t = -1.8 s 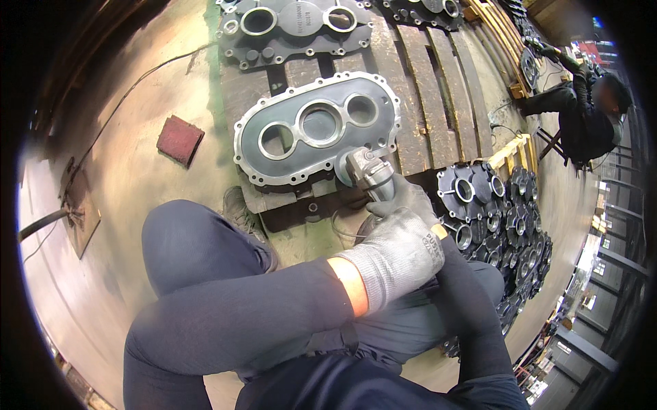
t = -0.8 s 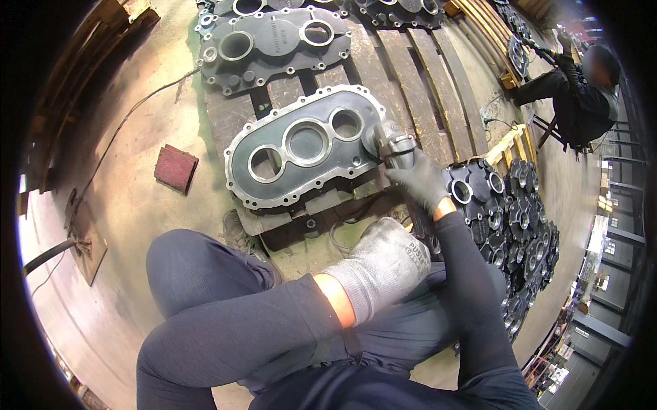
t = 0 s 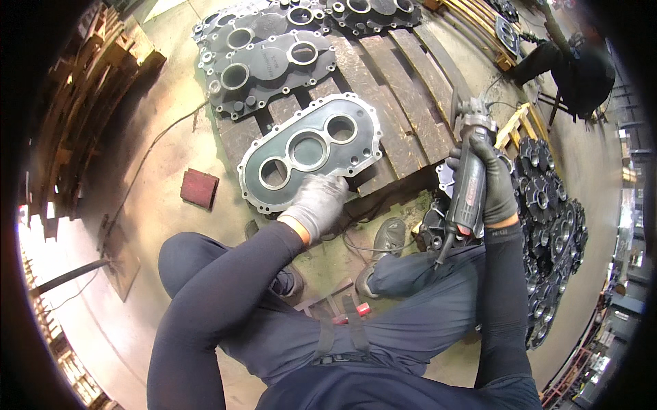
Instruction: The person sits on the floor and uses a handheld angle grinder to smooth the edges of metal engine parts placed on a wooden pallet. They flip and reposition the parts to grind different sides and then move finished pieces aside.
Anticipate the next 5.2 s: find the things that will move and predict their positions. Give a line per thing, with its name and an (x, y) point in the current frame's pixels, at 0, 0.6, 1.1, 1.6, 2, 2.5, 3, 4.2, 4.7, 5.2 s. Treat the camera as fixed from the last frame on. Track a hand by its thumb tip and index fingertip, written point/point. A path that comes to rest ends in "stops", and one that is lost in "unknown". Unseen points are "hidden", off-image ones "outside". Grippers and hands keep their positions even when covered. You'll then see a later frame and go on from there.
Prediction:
angle grinder: (471, 172) (449, 165) (443, 168) (425, 184) (415, 172) (399, 141) (400, 127) (336, 120) (305, 132) (294, 144)
left hand: (335, 199)/(337, 188) (321, 189)/(319, 154) (317, 183)/(318, 151) (345, 213)/(336, 192) (359, 238)/(361, 221) (364, 255)/(361, 241) (374, 250)/(374, 235) (374, 255)/(377, 245) (368, 259)/(374, 243) (366, 258)/(375, 243)
right hand: (475, 140)/(462, 145) (445, 134)/(438, 138) (434, 138)/(432, 141) (410, 154)/(412, 157) (398, 146)/(399, 156) (383, 121)/(387, 127) (378, 111)/(385, 116) (309, 118)/(325, 117) (278, 138)/(293, 134) (266, 155)/(279, 137)

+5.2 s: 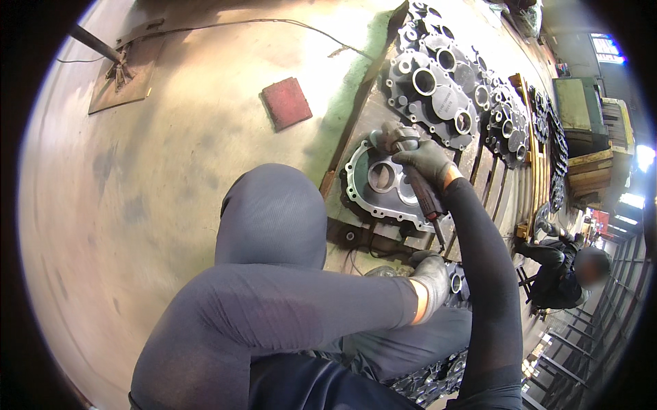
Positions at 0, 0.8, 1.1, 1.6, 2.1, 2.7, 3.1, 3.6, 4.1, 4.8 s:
angle grinder: (416, 174) (389, 182) (402, 175) (374, 195) (383, 232) (409, 244) (395, 246) (410, 250) (422, 255) (451, 257)
left hand: (415, 298)/(419, 290) (419, 294)/(425, 287) (418, 300)/(429, 291) (396, 305)/(400, 298) (387, 322)/(390, 315) (383, 320)/(383, 314) (382, 322)/(381, 315) (378, 319)/(376, 315) (379, 315)/(379, 309) (384, 307)/(384, 301)
right hand: (395, 160)/(405, 154) (367, 175)/(378, 170) (381, 174)/(397, 161) (371, 213)/(384, 186) (385, 248)/(394, 228) (410, 262)/(423, 238) (397, 263)/(408, 240) (410, 265)/(423, 243) (419, 269)/(434, 249) (440, 267)/(456, 258)

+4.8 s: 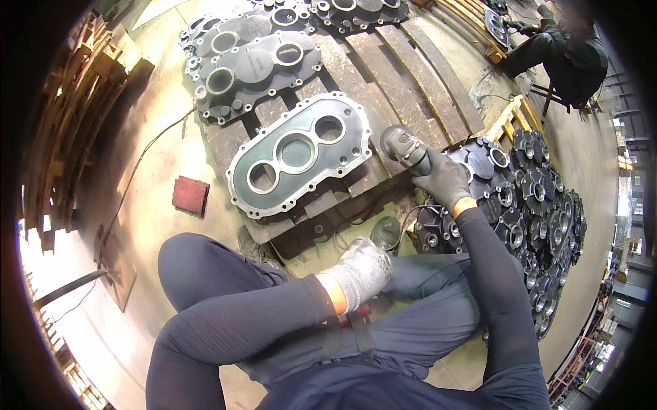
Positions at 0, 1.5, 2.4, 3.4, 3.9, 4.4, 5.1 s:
angle grinder: (418, 159) (418, 195) (486, 170) (479, 139) (475, 130) (480, 142) (479, 143)
oval metal gearbox cover: (298, 154) (298, 154) (298, 154) (289, 153) (295, 170) (323, 183) (272, 139)
left hand: (372, 277)/(370, 269) (370, 271)/(366, 267) (350, 242)/(345, 237) (299, 173)/(296, 152) (298, 197)/(305, 167) (297, 220)/(316, 186) (272, 112)/(260, 100)
right hand: (415, 180)/(425, 154) (399, 174)/(400, 180) (499, 149)/(473, 140) (512, 116)/(476, 105) (506, 104)/(471, 95) (517, 104)/(486, 94) (508, 104)/(475, 102)

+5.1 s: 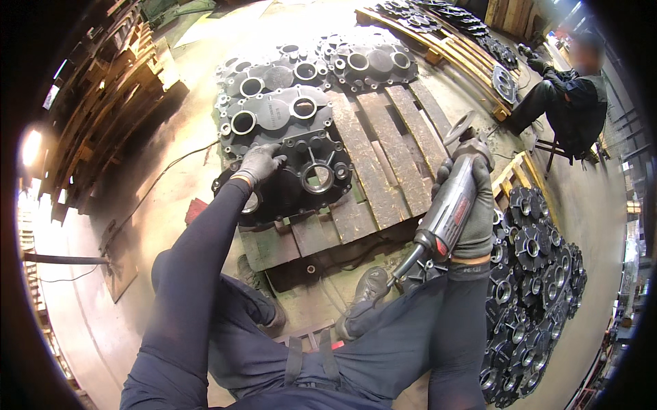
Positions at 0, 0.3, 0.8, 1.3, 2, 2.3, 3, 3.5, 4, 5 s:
angle grinder: (454, 200) (449, 195) (438, 200) (460, 195) (448, 195) (427, 188) (367, 245) (464, 344) (518, 330) (493, 240)
oval metal gearbox cover: (284, 182) (285, 187) (284, 185) (287, 193) (286, 194) (302, 195) (301, 203) (273, 206) (311, 10) (395, 81)
left hand: (286, 159)/(278, 146) (281, 159)/(273, 151) (281, 160)/(273, 151) (284, 182)/(284, 166) (278, 195)/(283, 190) (285, 210)/(289, 202) (282, 225)/(281, 221) (257, 221)/(243, 226) (279, 35)/(276, 53) (387, 86)/(384, 87)
right hand: (482, 163)/(453, 162) (473, 155)/(446, 158) (460, 155)/(433, 159) (496, 161)/(462, 153) (486, 155)/(453, 152) (452, 159)/(417, 161) (382, 225)/(368, 225) (488, 331)/(463, 325) (538, 314)/(517, 312) (510, 229)/(477, 233)

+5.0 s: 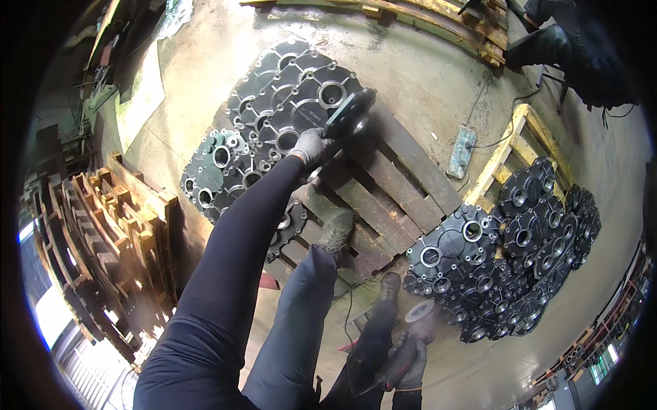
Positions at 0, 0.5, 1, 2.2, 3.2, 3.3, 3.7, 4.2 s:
angle grinder: (407, 351) (406, 345) (405, 355) (392, 350) (399, 353) (403, 357) (409, 362) (410, 360)
oval metal gearbox cover: (337, 131) (318, 126) (332, 141) (331, 134) (308, 130) (313, 130) (323, 137) (323, 137)
left hand: (331, 143)/(329, 136) (308, 139)/(302, 125) (402, 282)/(397, 264) (307, 171)/(308, 167) (292, 162)/(278, 160) (292, 166)/(284, 159) (387, 253)/(389, 243) (422, 253)/(420, 242)
right hand: (423, 342)/(410, 332) (424, 334)/(408, 326) (420, 345)/(405, 339) (407, 339)/(392, 333) (409, 347)/(398, 338) (415, 351)/(404, 340) (421, 356)/(412, 344) (421, 357)/(415, 344)

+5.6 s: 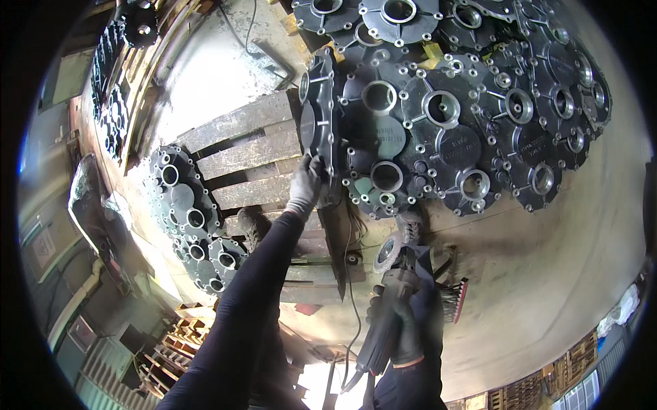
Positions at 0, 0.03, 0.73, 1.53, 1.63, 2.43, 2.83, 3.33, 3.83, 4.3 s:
angle grinder: (387, 316) (385, 317) (397, 314) (375, 336) (359, 343) (347, 341) (353, 342) (327, 365) (298, 306) (314, 322)
oval metal gearbox cover: (321, 125) (310, 127) (257, 217) (293, 257) (297, 251) (299, 286) (304, 305) stops
left hand: (312, 161)/(310, 160) (308, 160)/(306, 158) (255, 240)/(250, 209) (308, 289)/(304, 286) (312, 285)/(310, 282) (296, 317)/(292, 314) (323, 333)/(314, 325) (297, 331)/(292, 326) (289, 343)/(284, 340) (303, 336)/(298, 329)
right hand: (396, 304)/(376, 291) (395, 304)/(375, 292) (402, 292)/(390, 279) (369, 323)/(359, 306) (348, 333)/(343, 313) (330, 347)/(317, 323) (341, 355)/(322, 331) (308, 387)/(286, 360) (268, 316)/(272, 300) (287, 339)/(282, 316)

